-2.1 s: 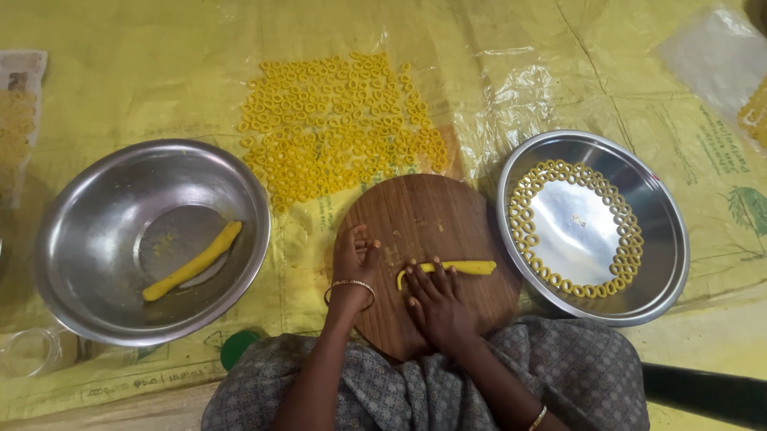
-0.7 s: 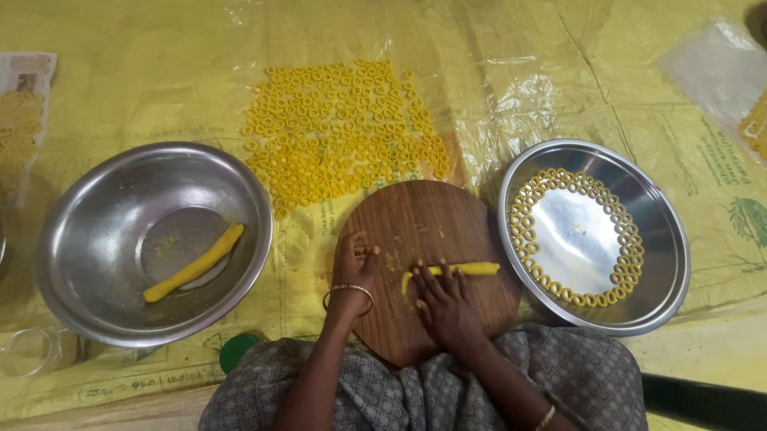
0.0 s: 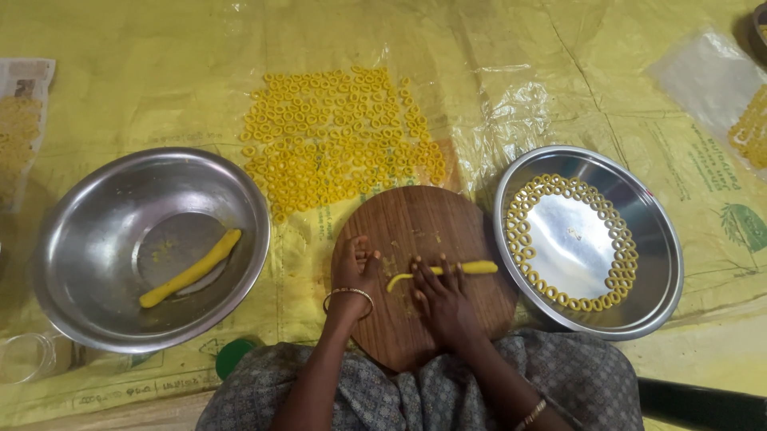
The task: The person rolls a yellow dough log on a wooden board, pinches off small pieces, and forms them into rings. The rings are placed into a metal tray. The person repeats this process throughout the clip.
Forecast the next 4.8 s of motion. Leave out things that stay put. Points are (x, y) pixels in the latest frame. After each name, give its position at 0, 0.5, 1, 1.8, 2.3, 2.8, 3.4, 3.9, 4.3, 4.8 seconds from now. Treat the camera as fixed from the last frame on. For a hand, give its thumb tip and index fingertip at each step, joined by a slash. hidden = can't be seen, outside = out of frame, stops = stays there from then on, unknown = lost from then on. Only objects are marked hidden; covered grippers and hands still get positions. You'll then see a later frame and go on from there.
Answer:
right hand: (418, 294)/(416, 264) (423, 298)/(419, 267) (425, 295)/(422, 265) (429, 300)/(429, 268) (432, 298)/(430, 267) (434, 299)/(434, 268) (434, 296)/(436, 264) (436, 295)/(440, 264) (442, 296)/(443, 266) (446, 296)/(449, 264)

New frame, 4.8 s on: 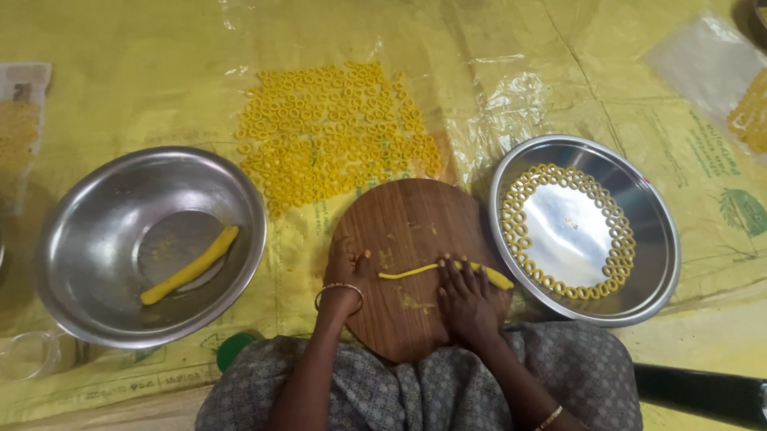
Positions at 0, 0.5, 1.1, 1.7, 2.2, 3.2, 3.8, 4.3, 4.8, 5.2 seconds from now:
yellow dough log: (453, 263) (439, 258) (455, 267) (456, 267) (457, 267) (462, 270) stops
left hand: (369, 254)/(350, 240) (376, 264)/(372, 251) (402, 275)/(397, 271) (412, 272)/(407, 269) (412, 268)/(411, 271) (417, 273)/(412, 271) (419, 277)/(417, 268) (413, 278)/(412, 270) (401, 267)/(398, 265) (407, 265)/(402, 262)
right hand: (441, 288)/(443, 256) (466, 262)/(464, 242) (424, 290)/(418, 282) (417, 291)/(416, 284) (433, 281)/(425, 274) (429, 278)/(421, 274) (431, 284)/(421, 266) (428, 283)/(420, 269) (420, 282)/(417, 272) (424, 278)/(420, 272)

